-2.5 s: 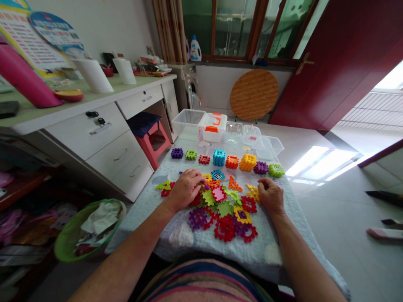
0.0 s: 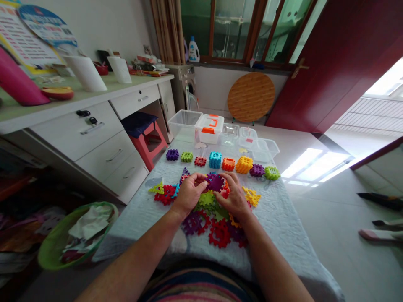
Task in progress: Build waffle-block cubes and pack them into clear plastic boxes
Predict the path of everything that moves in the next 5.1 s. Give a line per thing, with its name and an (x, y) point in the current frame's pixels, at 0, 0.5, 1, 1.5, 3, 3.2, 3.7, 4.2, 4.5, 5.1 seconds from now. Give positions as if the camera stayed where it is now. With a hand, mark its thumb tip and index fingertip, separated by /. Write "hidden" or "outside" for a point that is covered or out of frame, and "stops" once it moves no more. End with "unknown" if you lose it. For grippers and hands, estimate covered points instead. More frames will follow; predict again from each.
solid purple waffle tile: (216, 182) (215, 184) (215, 186) (217, 185) (261, 165) (259, 167) stops
purple waffle tile: (213, 183) (214, 185) (214, 187) (217, 187) (261, 167) (259, 168) (256, 169) hidden hidden hidden
left hand: (209, 182)/(207, 180) (211, 184)/(209, 183) (209, 185)/(209, 184) (194, 183)/(196, 181) (169, 183)/(169, 181) (169, 183)/(169, 181) (169, 183)/(169, 181) (170, 183)/(169, 181) (173, 185)/(172, 181) (175, 188)/(173, 182)
right hand: (217, 192)/(217, 176) (215, 194)/(215, 177) (214, 194)/(215, 177) (215, 193)/(217, 177) (260, 171)/(259, 162) (258, 174)/(257, 164) (258, 175)/(256, 168) (263, 167)/(264, 153) (263, 174)/(261, 168) (223, 201)/(222, 192)

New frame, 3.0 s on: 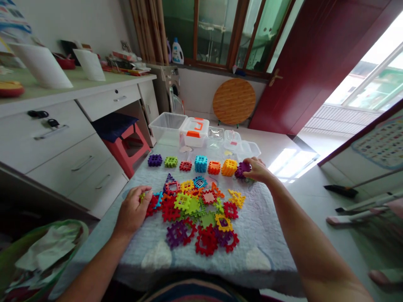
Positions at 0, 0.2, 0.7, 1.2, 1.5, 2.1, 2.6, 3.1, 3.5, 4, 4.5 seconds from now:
lime green window waffle tile: (183, 201) (183, 201) (183, 201) (183, 201) (183, 201) (183, 201) (183, 202) (205, 190) (193, 200) (206, 189) (206, 191)
solid lime green waffle tile: (192, 204) (192, 204) (192, 204) (192, 204) (192, 204) (192, 204) (192, 204) (192, 204) (192, 202) (206, 187) (205, 189)
left hand: (151, 191)/(151, 189) (151, 192)/(151, 189) (151, 192)/(151, 190) (151, 192)/(151, 190) (155, 194)/(154, 190) stops
right hand: (244, 173)/(243, 164) (242, 175)/(241, 166) (242, 177)/(240, 170) (247, 169)/(247, 155) (246, 176)/(245, 170) (209, 206)/(209, 197) (185, 214)/(186, 197) (207, 197)/(201, 183) (197, 203)/(191, 200) (210, 183)/(207, 180) (204, 196)/(204, 183)

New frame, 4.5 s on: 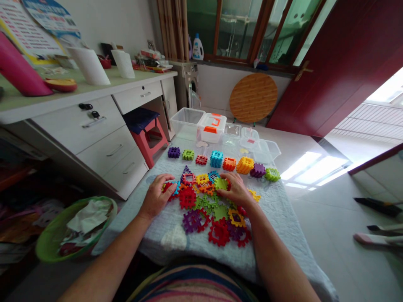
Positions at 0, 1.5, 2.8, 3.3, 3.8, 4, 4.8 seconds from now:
lime green window waffle tile: (220, 185) (262, 171) hidden hidden hidden hidden hidden
solid lime green waffle tile: (220, 184) (262, 169) (273, 172) stops
solid red waffle tile: (224, 191) (224, 191) (224, 191) (224, 191) (224, 191) (224, 191) (225, 183)
left hand: (175, 184)/(175, 179) (175, 184)/(174, 179) (176, 185)/(174, 179) (193, 229)/(195, 198) (202, 221)/(205, 200) (201, 220)/(203, 200) (221, 231)/(229, 209)
right hand: (218, 190)/(219, 178) (261, 177)/(257, 162) (262, 190)/(260, 170) (222, 242)/(223, 201) (228, 216)/(225, 207) (231, 202)/(231, 200) (230, 181)/(226, 181)

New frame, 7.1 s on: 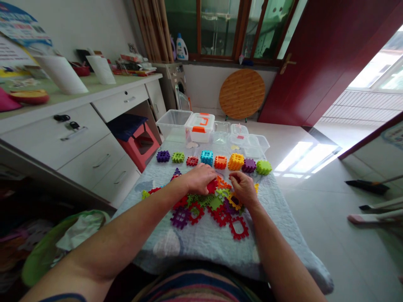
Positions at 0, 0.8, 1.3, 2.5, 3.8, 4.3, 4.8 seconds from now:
solid red waffle tile: (212, 185) (194, 157) (194, 158) stops
blue open-frame waffle tile: (165, 190) (165, 190) (165, 190) (165, 190) (167, 193) (188, 188) (191, 191)
blue round-window waffle tile: (204, 177) (204, 177) (204, 177) (211, 176) (210, 186) stops
left hand: (207, 190)/(213, 183) (191, 165)/(194, 157) (191, 166)/(194, 159) (211, 184)/(210, 175) (164, 200)/(176, 182) (191, 197)/(195, 178) (189, 199)/(195, 180)

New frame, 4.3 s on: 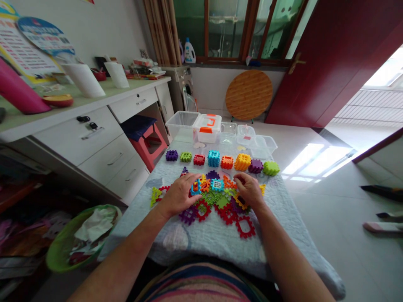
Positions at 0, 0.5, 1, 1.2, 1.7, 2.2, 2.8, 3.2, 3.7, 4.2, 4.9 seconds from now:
blue open-frame waffle tile: (196, 186) (199, 189) (219, 184) (219, 184) (219, 184) (219, 185) (211, 151) (214, 153) stops
blue round-window waffle tile: (217, 185) (217, 185) (220, 184) (219, 185) (220, 185) (219, 185) (211, 152) (214, 154) stops
red window waffle tile: (170, 192) (170, 192) (170, 192) (170, 192) (170, 192) (170, 192) (170, 192) (170, 192) (170, 192) (170, 193) (181, 183)
left hand: (199, 195)/(203, 176) (197, 196)/(203, 179) (219, 190)/(224, 179) (218, 190)/(221, 180) (216, 190)/(218, 181) (215, 190)/(219, 180) (210, 158)/(212, 148) (213, 159)/(216, 150) (201, 160)/(204, 146) (174, 201)/(173, 184) (187, 187)/(188, 176)

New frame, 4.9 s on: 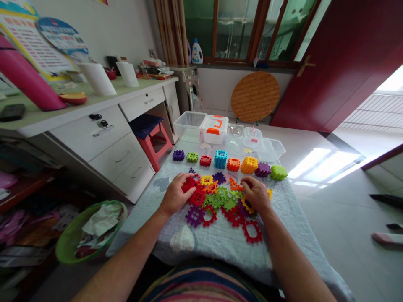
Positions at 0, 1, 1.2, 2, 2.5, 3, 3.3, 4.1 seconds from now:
lime green triangular waffle tile: hidden (190, 181) (184, 175) (180, 182) stops
red window waffle tile: (189, 184) (196, 187) (196, 187) (196, 187) (196, 187) (187, 187) (188, 186) hidden
left hand: (194, 188)/(195, 177) (189, 184)/(189, 180) (180, 175)/(182, 175) (185, 199)/(182, 185) (185, 200)/(182, 188) (184, 192)/(184, 186) (182, 193)/(184, 187) (200, 191)/(200, 178)

